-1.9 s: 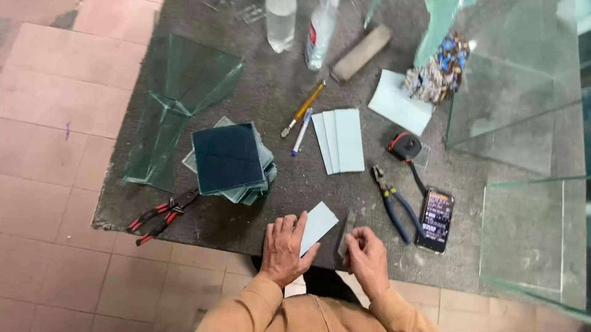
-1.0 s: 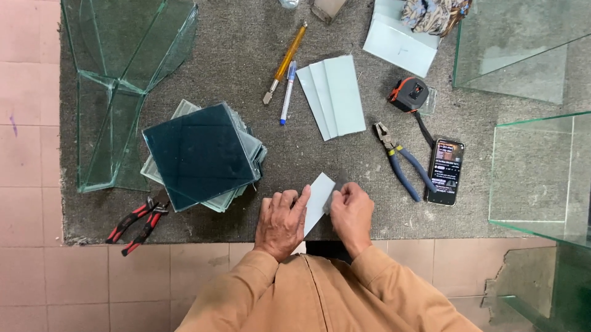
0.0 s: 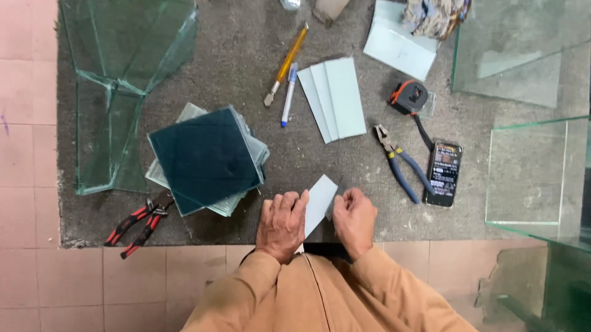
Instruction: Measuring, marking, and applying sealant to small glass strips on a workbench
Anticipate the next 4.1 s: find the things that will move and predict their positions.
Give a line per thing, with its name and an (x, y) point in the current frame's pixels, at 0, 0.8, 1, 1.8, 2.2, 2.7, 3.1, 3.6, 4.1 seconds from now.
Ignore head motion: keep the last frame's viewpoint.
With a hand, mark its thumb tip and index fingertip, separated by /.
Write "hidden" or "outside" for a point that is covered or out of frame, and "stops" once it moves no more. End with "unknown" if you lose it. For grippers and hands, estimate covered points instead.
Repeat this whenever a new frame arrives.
flat metal blade: (333, 203) (336, 209) (335, 212) (337, 204) (338, 200) hidden hidden hidden (361, 210)
left hand: (304, 208)/(308, 192) (304, 207)/(309, 192) (303, 208)/(309, 192) (303, 209)/(309, 193) (304, 209)/(309, 193) (306, 208)/(310, 193) (304, 210)/(309, 194) (304, 212)/(309, 193) (301, 247)/(273, 214)
right hand: (340, 199)/(341, 205) (344, 200)/(347, 207) (342, 201)/(345, 208) (334, 188)/(336, 196) (345, 196)/(346, 204) (328, 186)/(328, 193) (336, 189)/(338, 197) (336, 181)/(342, 188) (366, 205)/(368, 205)

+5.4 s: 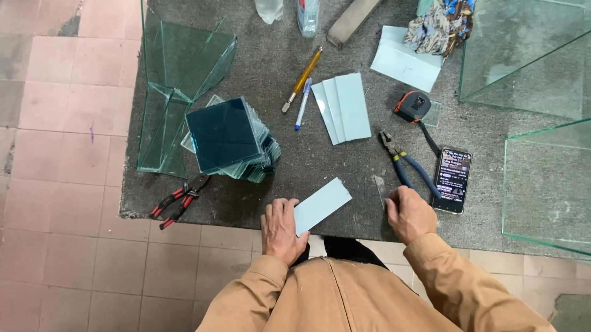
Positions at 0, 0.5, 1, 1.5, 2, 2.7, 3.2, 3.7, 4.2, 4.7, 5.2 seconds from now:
pale blue rectangular glass strip: (320, 206) (330, 208) (352, 198) (368, 183) (375, 110) (362, 110) (348, 163) (326, 182) stops
flat metal blade: (387, 210) (386, 203) (385, 193) stops
white marker pen with blue end: (303, 104) (303, 104) (303, 104) (303, 104) (303, 104) (303, 104) (303, 104) (302, 114) (350, 165) (428, 217) (440, 223)
small translucent blue marker cap: (307, 87) (307, 87) (307, 87) (307, 87) (307, 87) (307, 87) (307, 87) (331, 120) (361, 162) (402, 218) hidden
left hand: (306, 236)/(296, 203) (307, 228)/(306, 206) (343, 202)/(341, 189) (360, 180)/(354, 181) (341, 183)/(341, 180) (353, 143)/(335, 110) (348, 149)/(318, 135) (332, 195)/(317, 172) (324, 180)/(322, 172) (399, 216)/(388, 225) (403, 231)/(382, 246)
right hand: (387, 202)/(394, 201) (336, 204)/(341, 194) (378, 212)/(377, 216) (370, 186)/(369, 190) (380, 109)/(380, 117) (368, 110)/(372, 120) (353, 165)/(357, 173) (305, 109)/(306, 96) (353, 170)/(347, 172) (425, 222)/(424, 222) (412, 216)/(426, 240)

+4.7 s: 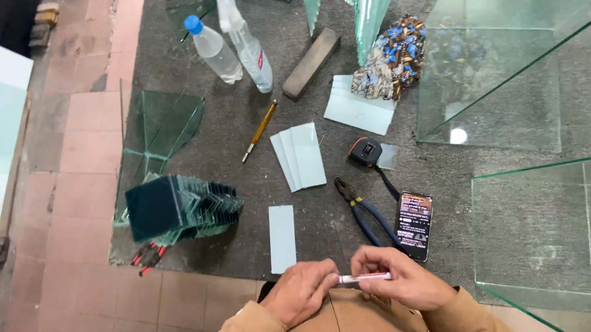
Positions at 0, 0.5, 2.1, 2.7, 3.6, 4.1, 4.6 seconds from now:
white marker pen with blue end: (362, 278) (357, 292) (463, 207) (409, 206) (339, 206) (369, 157) (350, 159)
small translucent blue marker cap: (334, 279) hidden hidden (290, 236) hidden hidden hidden
orange and black tape measure: (366, 151) (366, 151) (366, 151) (362, 152) (329, 227) (358, 175) (340, 177)
black smartphone with lit screen: (414, 226) (414, 226) (445, 216) (438, 218) stops
blue and yellow handled pliers: (361, 207) (361, 207) (361, 207) (361, 207) (361, 207) (405, 171) (395, 168)
left hand: (337, 276)/(329, 284) (325, 297)/(309, 312) (295, 253)/(291, 276) (300, 231)/(302, 236) (319, 228)/(316, 219) (303, 184)/(305, 183) (304, 181)/(302, 181)
right hand: (355, 285)/(359, 283) (330, 284)/(350, 307) (416, 220)/(440, 205) (356, 158)/(369, 136) (329, 241)/(324, 217) (369, 188)/(359, 163) (350, 189)/(340, 164)

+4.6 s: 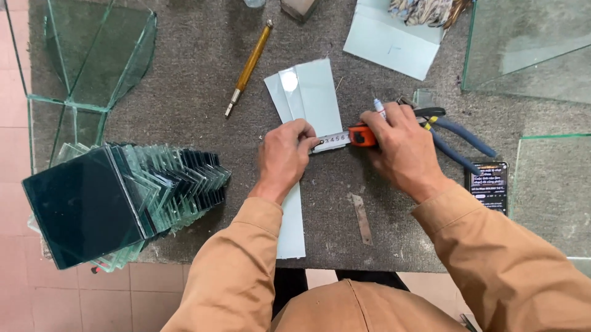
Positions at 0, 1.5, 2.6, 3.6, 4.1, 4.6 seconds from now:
white marker pen with blue end: (381, 113) (356, 177) (354, 175) (390, 146) (372, 76) (358, 56)
orange and black tape measure: (366, 136) (369, 133) (368, 133) (368, 131) (358, 68) (344, 55)
left hand: (316, 141)/(313, 141) (320, 138)/(315, 139) (321, 137)/(315, 140) (321, 137)/(316, 140) (298, 71)/(296, 75) (301, 57)/(301, 57)
right hand: (373, 151)/(365, 119) (339, 159)/(335, 155) (336, 160)/(333, 155) (358, 141)/(376, 112) (355, 82)/(356, 52) (345, 67)/(345, 39)

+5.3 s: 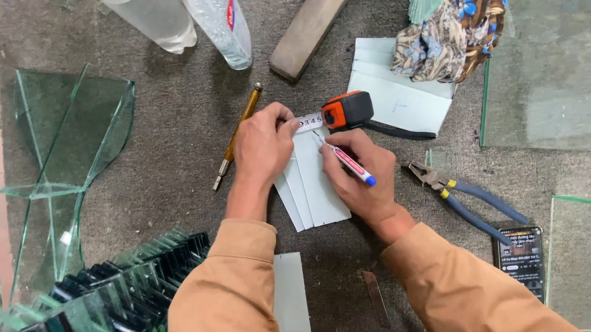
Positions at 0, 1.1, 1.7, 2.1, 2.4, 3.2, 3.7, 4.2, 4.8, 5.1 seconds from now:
white marker pen with blue end: (346, 160) (337, 154) (386, 166) (380, 155) (409, 251) outside outside (391, 321) (344, 327) (342, 330)
small translucent blue marker cap: hidden hidden hidden hidden (308, 318) outside outside hidden hidden hidden
orange and black tape measure: (347, 111) (347, 111) (347, 109) (357, 140) (389, 254) outside outside (376, 325) hidden hidden
left hand: (293, 123)/(291, 123) (292, 120)/(292, 126) (295, 122)/(294, 124) (285, 129)/(270, 121) outside/(326, 307) outside outside (229, 327)/(240, 323) outside/(269, 331) outside
right hand: (326, 147)/(330, 141) (319, 142)/(319, 135) (366, 134)/(349, 120) (347, 157)/(359, 117) (378, 268)/(387, 239) outside outside outside/(369, 325) outside outside

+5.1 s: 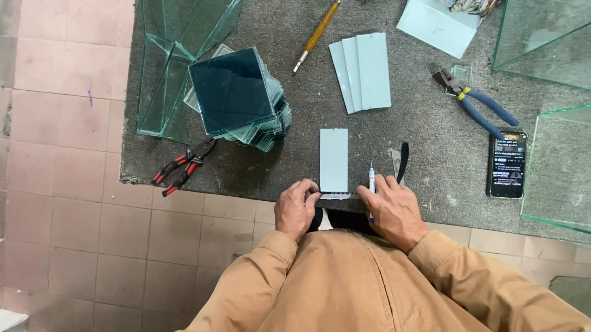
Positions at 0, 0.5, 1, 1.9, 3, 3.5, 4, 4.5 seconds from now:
pale blue rectangular glass strip: (333, 160) (333, 160) (333, 160) (333, 160) (333, 160) (332, 165) (348, 157) (398, 81)
white marker pen with blue end: (371, 194) (374, 193) (459, 161) (499, 156) (459, 145) (444, 114) stops
small translucent blue marker cap: hidden hidden hidden (392, 173) (405, 174) (426, 157) (446, 141) (446, 141)
orange and black tape measure: hidden hidden (434, 167) hidden (444, 174) stops
left hand: (319, 195)/(317, 193) (319, 194)/(316, 192) (333, 202)/(333, 198) (402, 176)/(403, 175) (419, 179)/(408, 179) (346, 171)/(316, 162) (354, 152)/(343, 153) (356, 120)/(353, 119)
right hand: (369, 202)/(369, 201) (371, 205)/(369, 203) (435, 169)/(441, 153) (468, 153)/(448, 160) (415, 153)/(418, 179) (429, 124)/(451, 130) (367, 154)/(369, 145) (409, 76)/(408, 88)

